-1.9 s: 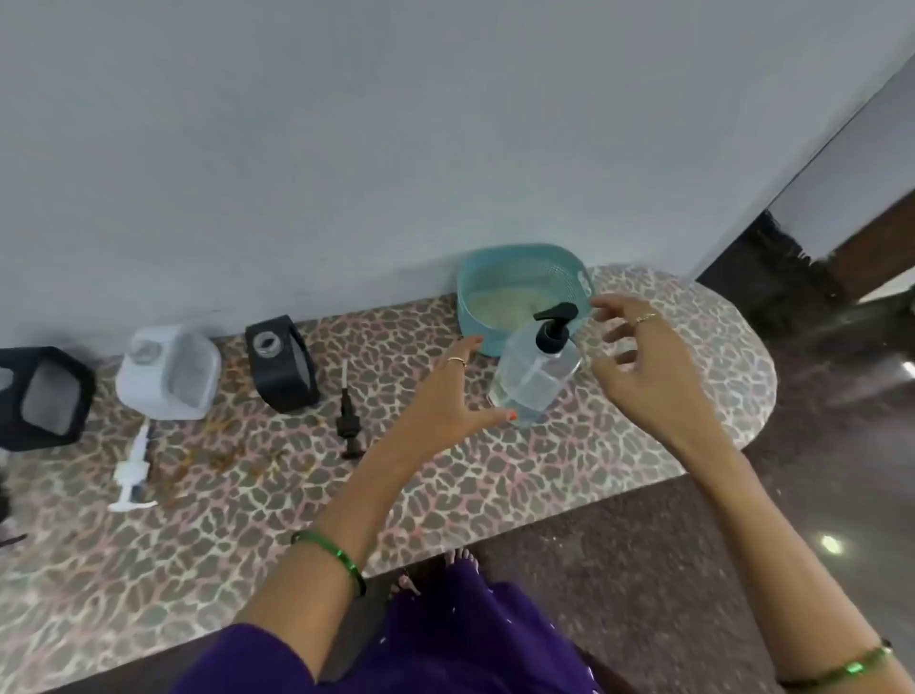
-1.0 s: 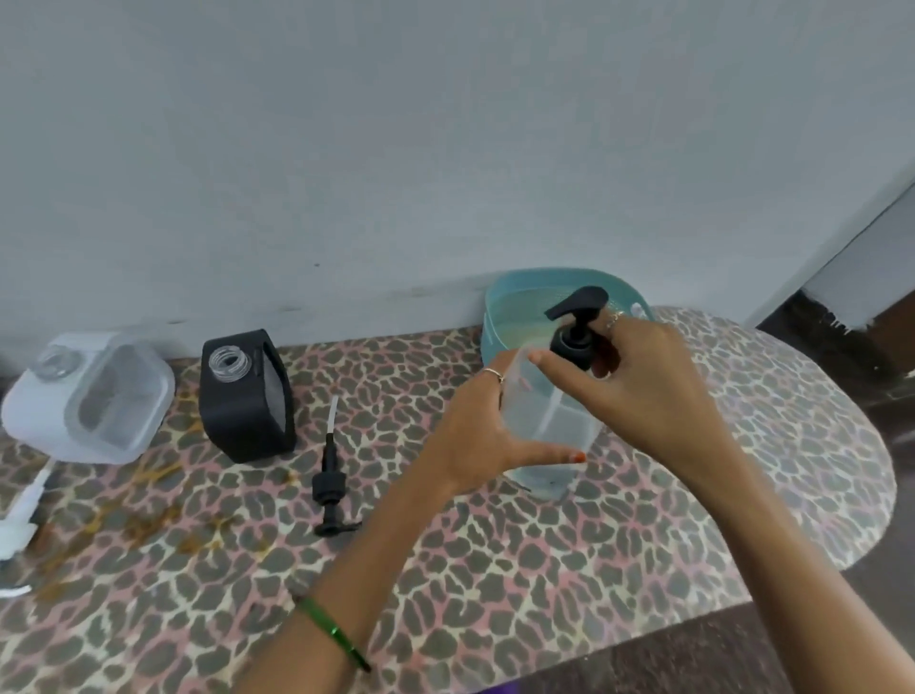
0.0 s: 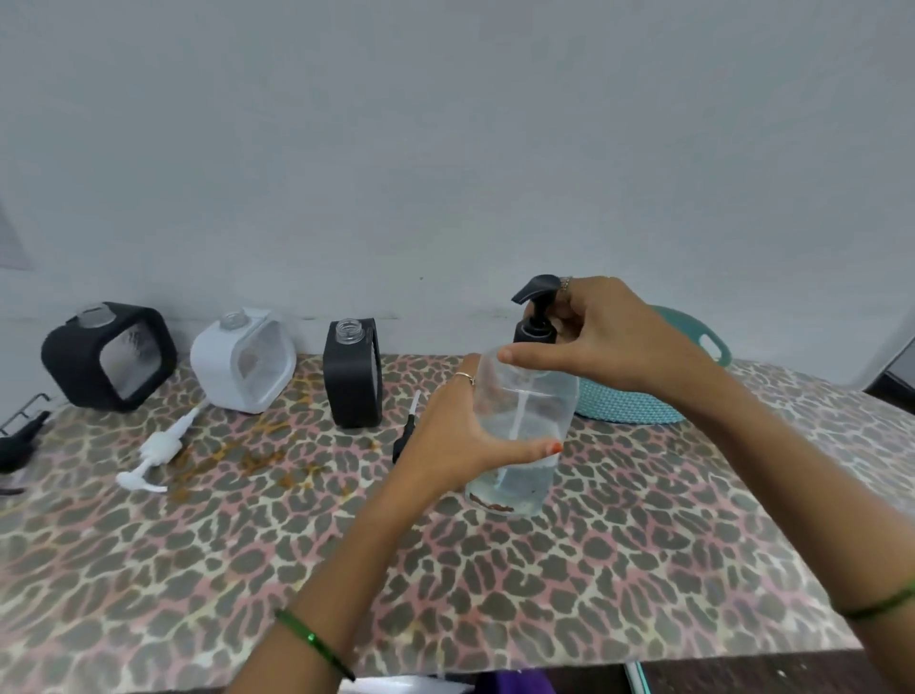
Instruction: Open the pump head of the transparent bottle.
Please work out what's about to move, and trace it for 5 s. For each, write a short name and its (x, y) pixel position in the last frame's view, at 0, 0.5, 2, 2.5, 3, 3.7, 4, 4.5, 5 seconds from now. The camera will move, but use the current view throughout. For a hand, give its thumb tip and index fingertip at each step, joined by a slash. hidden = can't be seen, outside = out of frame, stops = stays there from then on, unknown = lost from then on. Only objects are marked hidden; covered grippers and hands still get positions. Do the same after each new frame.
black pump head with long tube: (536, 328) (544, 343) (544, 334) (540, 329) (535, 325) (563, 233) (623, 152) (781, 67) outside
left hand: (564, 442)/(525, 374) (558, 457)/(532, 380) (586, 395)/(526, 332) (594, 397)/(526, 333) (591, 392)/(520, 329) (598, 400)/(519, 331) (594, 400)/(521, 332) stops
right hand: (498, 350)/(529, 328) (537, 369)/(508, 346) (507, 331)/(502, 282) (536, 353)/(470, 302) (514, 355)/(486, 310) (548, 248)/(548, 227) (610, 167)/(606, 150) (753, 75)/(768, 46) outside

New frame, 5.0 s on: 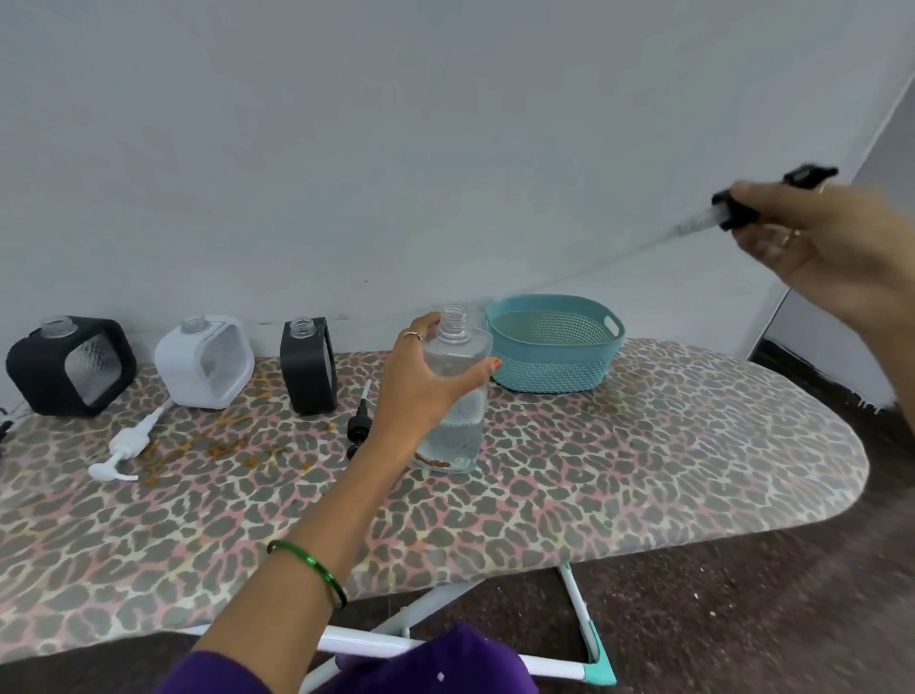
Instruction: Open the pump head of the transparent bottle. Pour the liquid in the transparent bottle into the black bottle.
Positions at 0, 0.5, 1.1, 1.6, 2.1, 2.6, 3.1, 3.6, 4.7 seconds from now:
transparent plastic bottle: (455, 393) (453, 394) (452, 398) (451, 395) (449, 395) (450, 392) (442, 397) (420, 411) (348, 400)
black pump head with long tube: (735, 209) (664, 403) (642, 436) (619, 423) stops
black square dispenser bottle: (307, 365) (307, 365) (307, 365) (307, 365) (307, 365) (307, 354) (273, 379) (257, 471) (250, 469)
left hand: (495, 360)/(440, 311) (494, 363)/(442, 312) (494, 361)/(440, 310) (496, 360)/(440, 304) (390, 331)/(368, 310) (348, 356)/(298, 365) (280, 373)/(257, 368) (254, 489)/(230, 447) (258, 495)/(215, 451)
right hand: (735, 185)/(738, 187) (654, 390)/(657, 396) (639, 416)/(654, 431) (553, 379)/(577, 343) (422, 401)/(456, 341) (424, 399)/(457, 342) (414, 403)/(445, 344) (385, 423)/(420, 361) (346, 435)/(340, 358)

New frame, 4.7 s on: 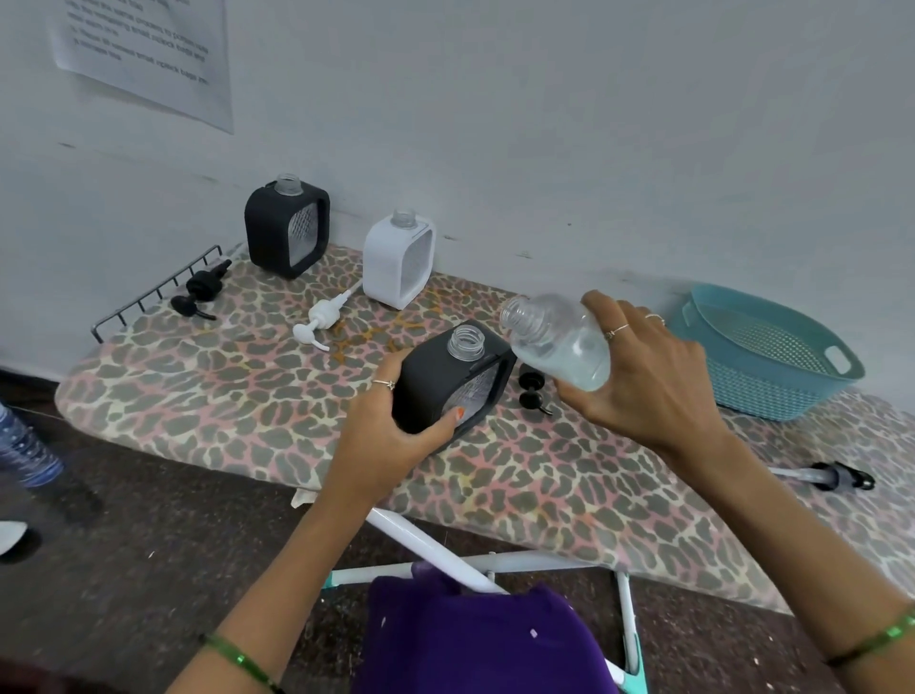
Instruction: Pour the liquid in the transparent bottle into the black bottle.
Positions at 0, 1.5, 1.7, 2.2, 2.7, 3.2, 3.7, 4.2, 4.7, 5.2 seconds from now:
transparent plastic bottle: (575, 348) (571, 335) (575, 334) (579, 332) (579, 329) stops
left hand: (459, 411)/(436, 354) (460, 410)/(434, 357) (460, 411)/(434, 358) (460, 410)/(433, 362) (462, 410)/(438, 367) (462, 410)/(436, 368) (461, 408)/(434, 367) (461, 409)/(431, 371) (461, 410)/(421, 383) (459, 410)/(418, 400)
right hand: (555, 383)/(587, 302) (558, 367)/(576, 290) (562, 364)/(580, 289) (561, 363)/(581, 287) (566, 360)/(576, 287) (557, 354)/(572, 288) (568, 358)/(572, 286) (560, 354)/(564, 287) (554, 357)/(562, 290) (562, 359)/(563, 287)

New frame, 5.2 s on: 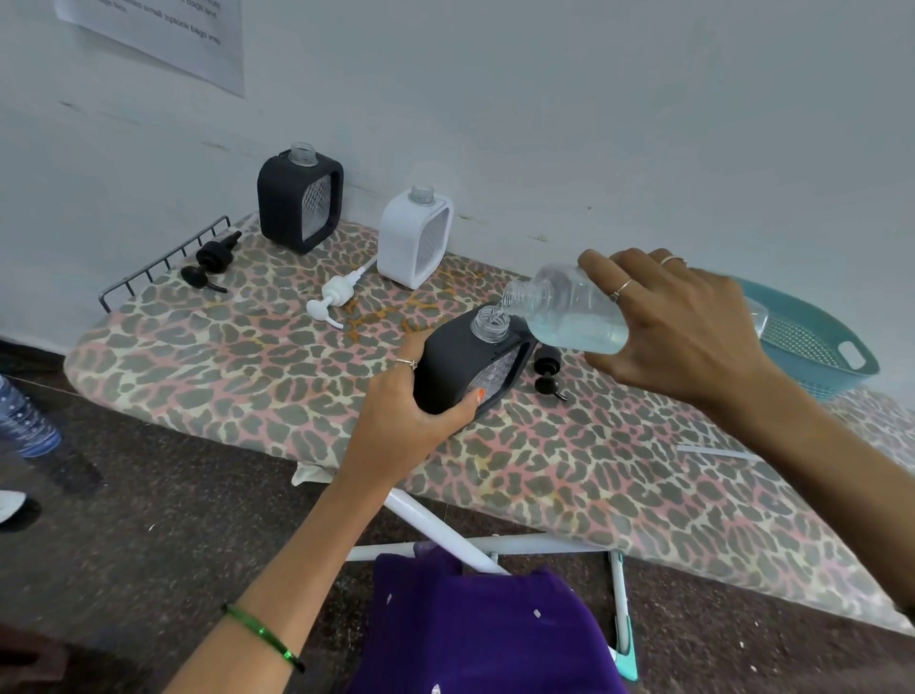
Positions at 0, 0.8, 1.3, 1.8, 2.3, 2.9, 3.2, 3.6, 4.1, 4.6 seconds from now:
transparent plastic bottle: (610, 310) (616, 312) (619, 311) (618, 310) (616, 308) (619, 307) (618, 306) (620, 305) (624, 300) (626, 301)
left hand: (479, 392)/(435, 381) (482, 391)/(448, 355) (480, 390)/(445, 361) (482, 393)/(442, 372) (485, 391)/(448, 359) (485, 391)/(447, 363) (481, 390)/(437, 376) (481, 391)/(438, 373) (483, 390)/(452, 349) (480, 391)/(437, 380)
right hand: (587, 344)/(591, 270) (597, 347)/(599, 268) (599, 346)/(602, 267) (598, 349)/(599, 267) (594, 348)/(597, 266) (600, 346)/(602, 265) (599, 346)/(600, 267) (602, 344)/(601, 265) (601, 341)/(603, 254) (605, 342)/(605, 252)

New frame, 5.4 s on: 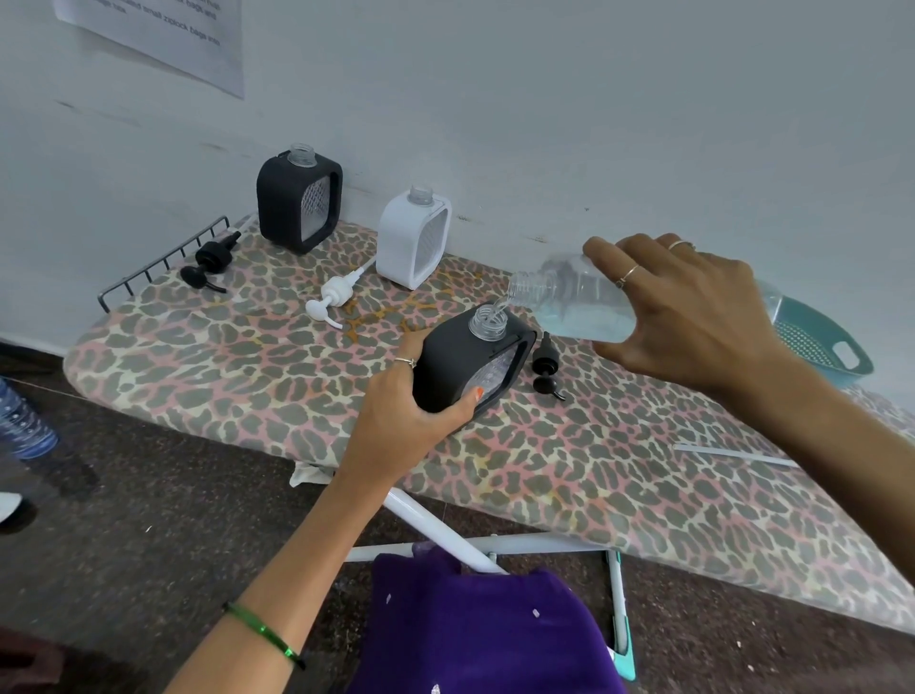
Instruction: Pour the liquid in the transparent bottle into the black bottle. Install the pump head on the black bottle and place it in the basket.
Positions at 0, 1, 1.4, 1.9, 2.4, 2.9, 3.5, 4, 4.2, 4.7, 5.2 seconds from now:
transparent plastic bottle: (620, 299) (620, 299) (617, 302) (612, 305) (600, 309) (563, 316) (670, 374) (687, 341) (683, 343) (685, 352) (708, 353)
left hand: (478, 390)/(432, 380) (480, 389)/(448, 351) (481, 391)/(431, 380) (481, 389)/(434, 374) (480, 390)/(429, 386) (467, 392)/(440, 346) (480, 389)/(448, 336) (492, 393)/(459, 342) (490, 392)/(453, 344) stops
right hand: (602, 339)/(600, 253) (599, 343)/(597, 254) (596, 341)/(596, 260) (595, 343)/(591, 264) (578, 343)/(589, 263) (533, 347)/(564, 262) (629, 363)/(698, 317) (667, 312)/(726, 302) (662, 309)/(721, 303) (661, 318)/(729, 316) (728, 324)/(806, 298)

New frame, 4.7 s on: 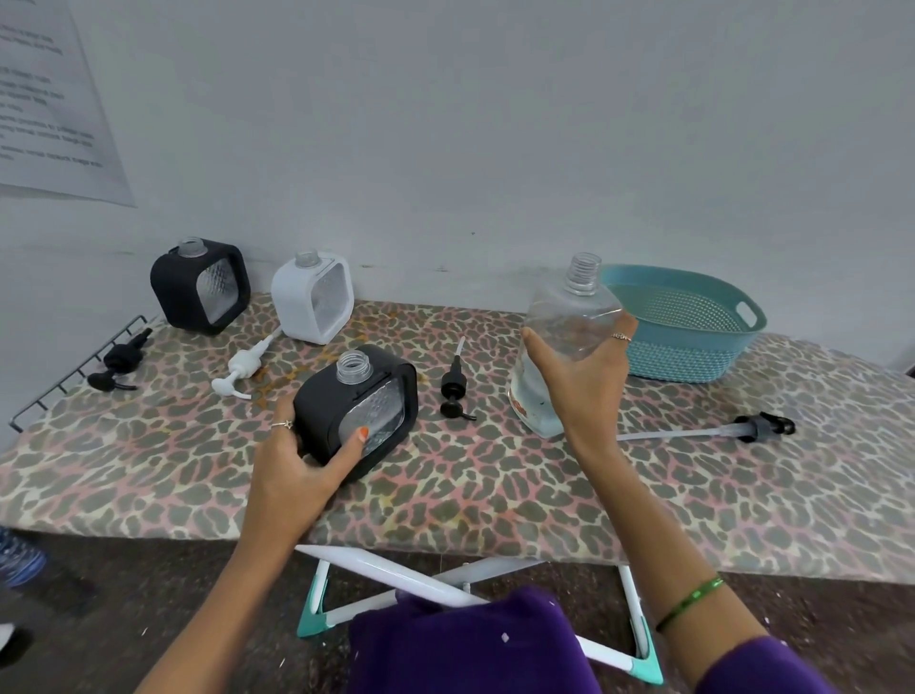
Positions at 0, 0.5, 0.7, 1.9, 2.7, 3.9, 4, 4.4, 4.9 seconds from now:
black pump head with short tube: (453, 384) (453, 384) (453, 384) (417, 244) (351, 359) stops
right hand: (525, 326)/(592, 309) (538, 328)/(597, 290) (456, 358)/(457, 355) (407, 229)/(411, 232) (330, 349)/(347, 348) (331, 372)/(366, 344) (322, 368)/(357, 320) (334, 367)/(365, 349) (322, 367)/(363, 350)

